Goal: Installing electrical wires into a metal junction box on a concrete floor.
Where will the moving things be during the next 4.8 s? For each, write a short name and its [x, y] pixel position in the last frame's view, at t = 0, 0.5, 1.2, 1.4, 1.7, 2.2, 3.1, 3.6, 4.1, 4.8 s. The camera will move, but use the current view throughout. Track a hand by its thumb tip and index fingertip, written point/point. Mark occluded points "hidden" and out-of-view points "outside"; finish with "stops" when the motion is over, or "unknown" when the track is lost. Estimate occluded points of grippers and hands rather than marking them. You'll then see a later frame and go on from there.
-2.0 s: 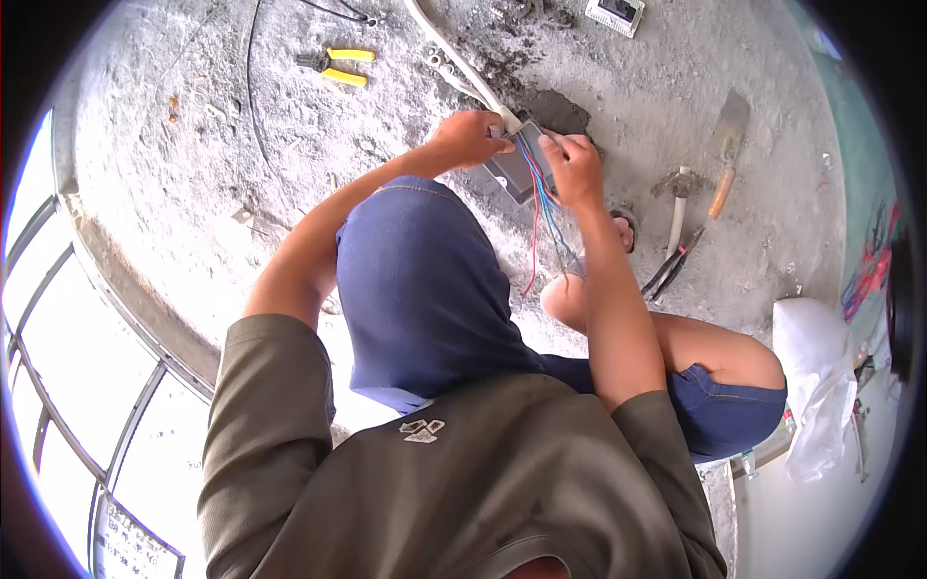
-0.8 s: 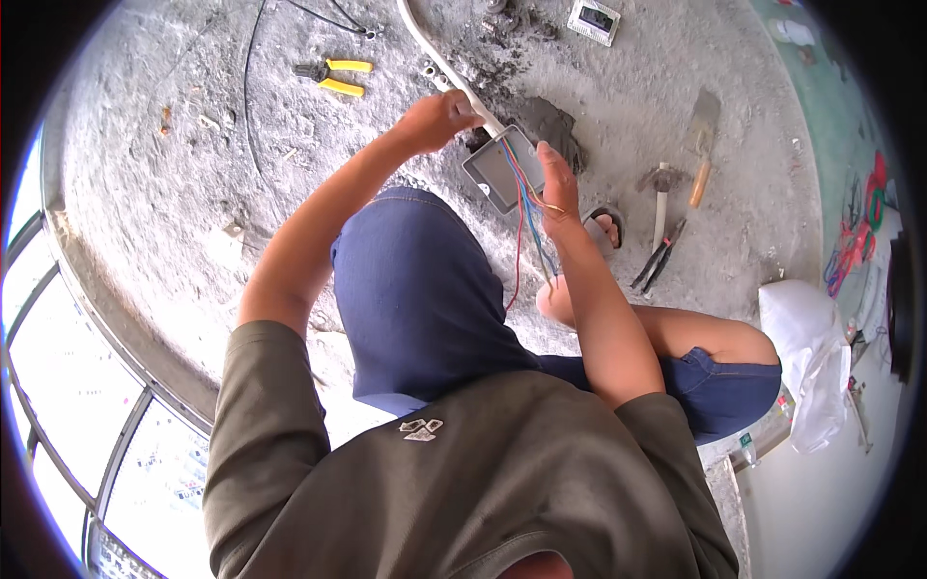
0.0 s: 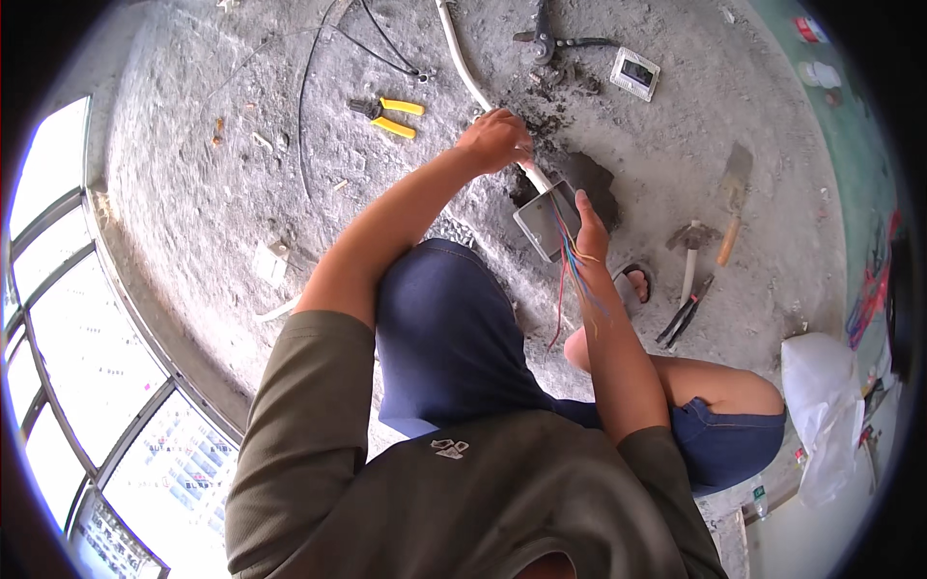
white conduit pipe: [469, 83] [476, 90] [472, 90] [477, 90] [475, 94] [471, 87] [473, 92] [475, 102] stops
left hand: [529, 160]/[527, 151] [534, 161]/[530, 144] [527, 163]/[521, 137] [529, 161]/[521, 134] [529, 158]/[514, 128] [524, 157]/[511, 130] [498, 121]/[500, 137] [497, 114]/[497, 125] [499, 106]/[496, 120] [501, 119]/[500, 122]
right hand: [583, 194]/[571, 197] [594, 201]/[588, 208] [551, 257]/[552, 267] [543, 254]/[550, 266] [545, 253]/[558, 261] [571, 254]/[564, 254] [575, 196]/[585, 199] [573, 195]/[568, 199] [554, 199]/[569, 198] [586, 189]/[576, 194]

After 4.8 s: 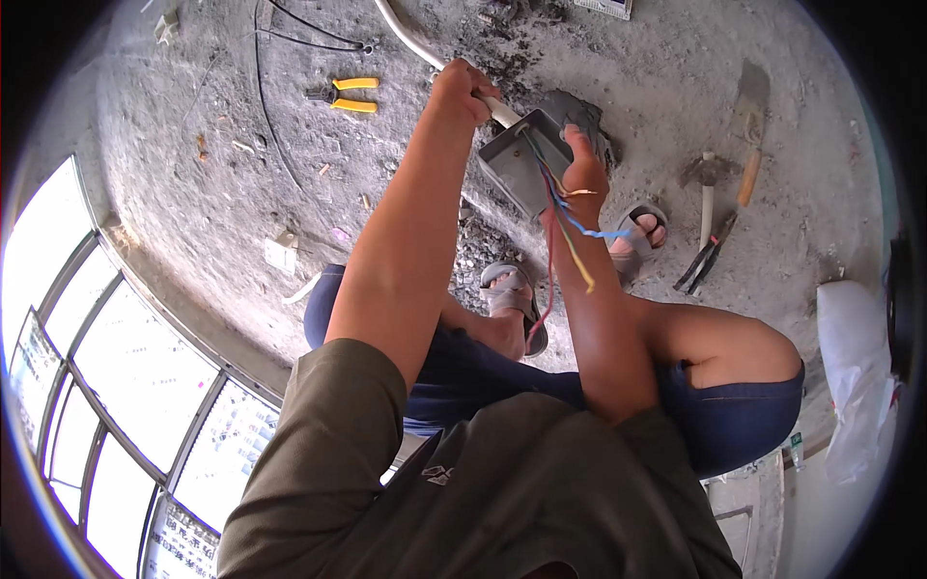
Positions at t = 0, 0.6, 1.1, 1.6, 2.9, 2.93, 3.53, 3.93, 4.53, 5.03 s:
gray metal junction box: [526, 162] [512, 168] [516, 157] [509, 160] [539, 159] stops
left hand: [471, 66]/[469, 69] [463, 68]/[461, 75] [458, 69]/[450, 78] [459, 68]/[447, 78] [481, 82]/[485, 93] [477, 80]/[484, 91] [455, 75]/[469, 83] [461, 81]/[472, 86] [467, 75]/[463, 93] [512, 162]/[486, 146]
right hand: [574, 129]/[566, 135] [561, 136]/[557, 141] [535, 124]/[549, 125] [554, 124]/[547, 135] [572, 155]/[572, 171] [571, 156]/[570, 171] [580, 159]/[577, 168] [582, 155]/[586, 166] [570, 177]/[575, 175] [565, 178]/[567, 179]

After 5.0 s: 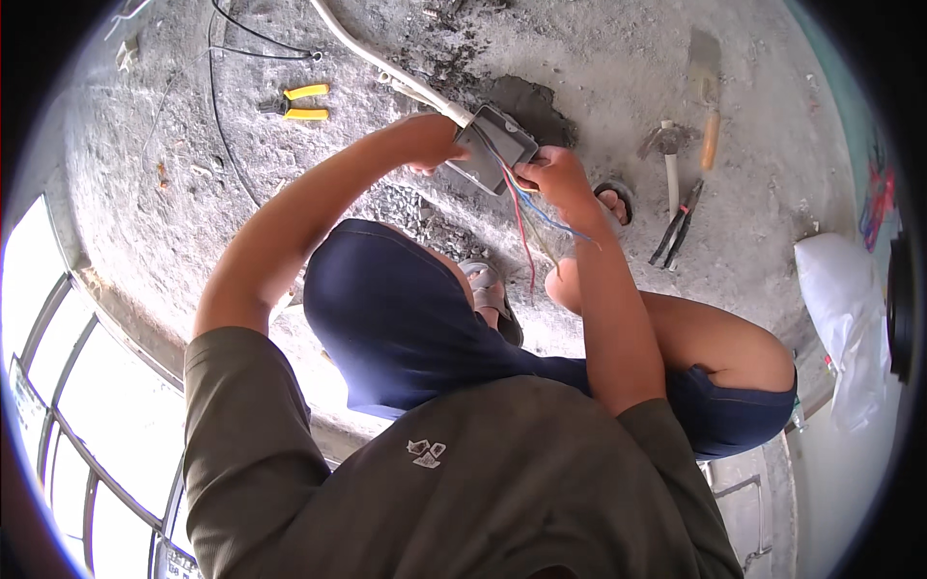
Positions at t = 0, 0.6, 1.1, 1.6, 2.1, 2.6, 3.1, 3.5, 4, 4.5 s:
bundle of colored wires: [520, 195] [525, 186] [525, 186] [525, 186] [525, 186] [525, 186] [550, 191] [544, 182] stops
left hand: [464, 158]/[436, 147] [437, 168]/[441, 167] [459, 148]/[454, 140] [460, 147]/[454, 134] [471, 148]/[463, 136] [468, 143]/[462, 134] [469, 145]/[464, 144] [469, 145]/[465, 146] [411, 82]/[413, 100] [420, 84]/[424, 96]
right hand: [519, 168]/[522, 169] [510, 161]/[523, 178] [532, 169]/[531, 168] [534, 160]/[539, 168] [526, 148]/[529, 144] [524, 146]/[526, 147] [486, 163]/[483, 132] [494, 163]/[495, 117] [490, 156]/[495, 135] [486, 155]/[494, 146]

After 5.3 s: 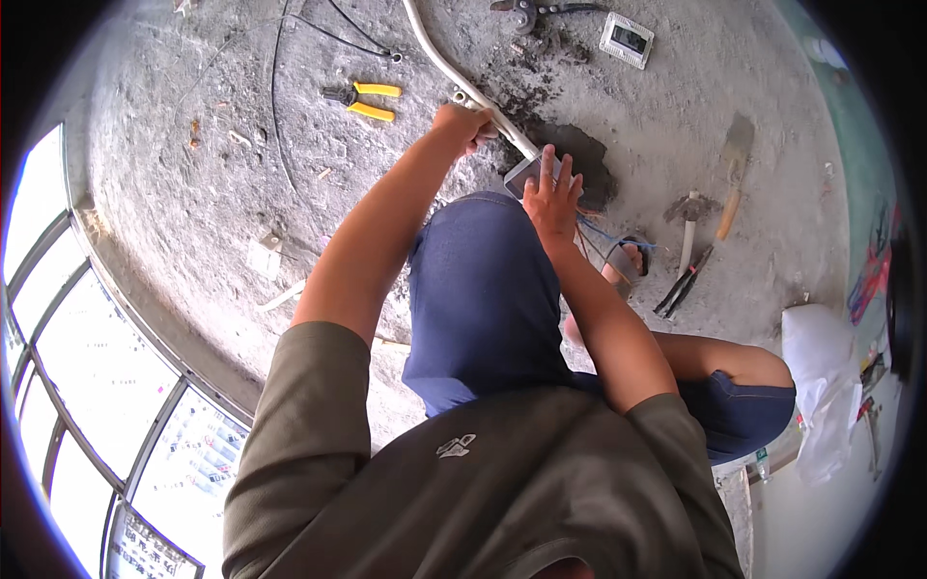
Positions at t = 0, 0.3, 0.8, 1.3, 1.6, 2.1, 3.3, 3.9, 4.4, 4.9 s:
left hand: [490, 111]/[489, 126] [494, 116]/[491, 133] [490, 97]/[492, 119] [495, 103]/[485, 127] [512, 112]/[495, 131] [519, 118]/[502, 128] [522, 112]/[505, 126] [522, 113]/[506, 131] [519, 111]/[505, 128] [515, 108]/[501, 128]
right hand: [531, 187]/[540, 181] [537, 186]/[544, 187] [535, 187]/[541, 183] [536, 187]/[543, 189] [537, 193]/[543, 191] [540, 186]/[547, 185] [579, 211]/[575, 177] [799, 306]/[807, 261] [806, 317]/[819, 269] [808, 316]/[824, 266]

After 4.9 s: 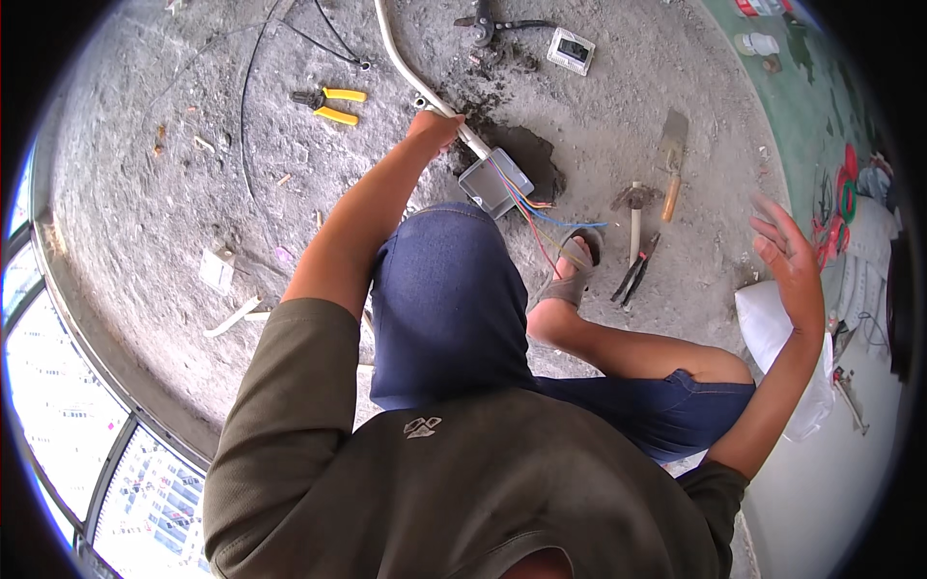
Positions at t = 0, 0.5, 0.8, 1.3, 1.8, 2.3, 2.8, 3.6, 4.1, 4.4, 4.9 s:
white conduit pipe: [416, 83] [413, 82] [415, 83] [416, 84] [419, 87] [425, 86] [414, 85] [408, 80] [404, 76] [402, 73] [384, 49]
left hand: [463, 117]/[450, 136] [463, 118]/[453, 135] [464, 119]/[453, 135] [462, 119]/[449, 137] [466, 119]/[451, 140] [471, 122]/[456, 138] [463, 119]/[454, 134] [460, 118]/[450, 134] [456, 117]/[445, 134] [455, 116]/[445, 134] [442, 127]/[441, 146]
right hand: [761, 239]/[764, 198] [765, 229]/[766, 193] [732, 199]/[720, 190] [516, 168]/[529, 175] [516, 168]/[519, 167] [517, 167]/[531, 170] [714, 230]/[708, 213] [737, 244]/[736, 206] [734, 254]/[735, 211] [732, 254]/[733, 210] [718, 241]/[718, 201]

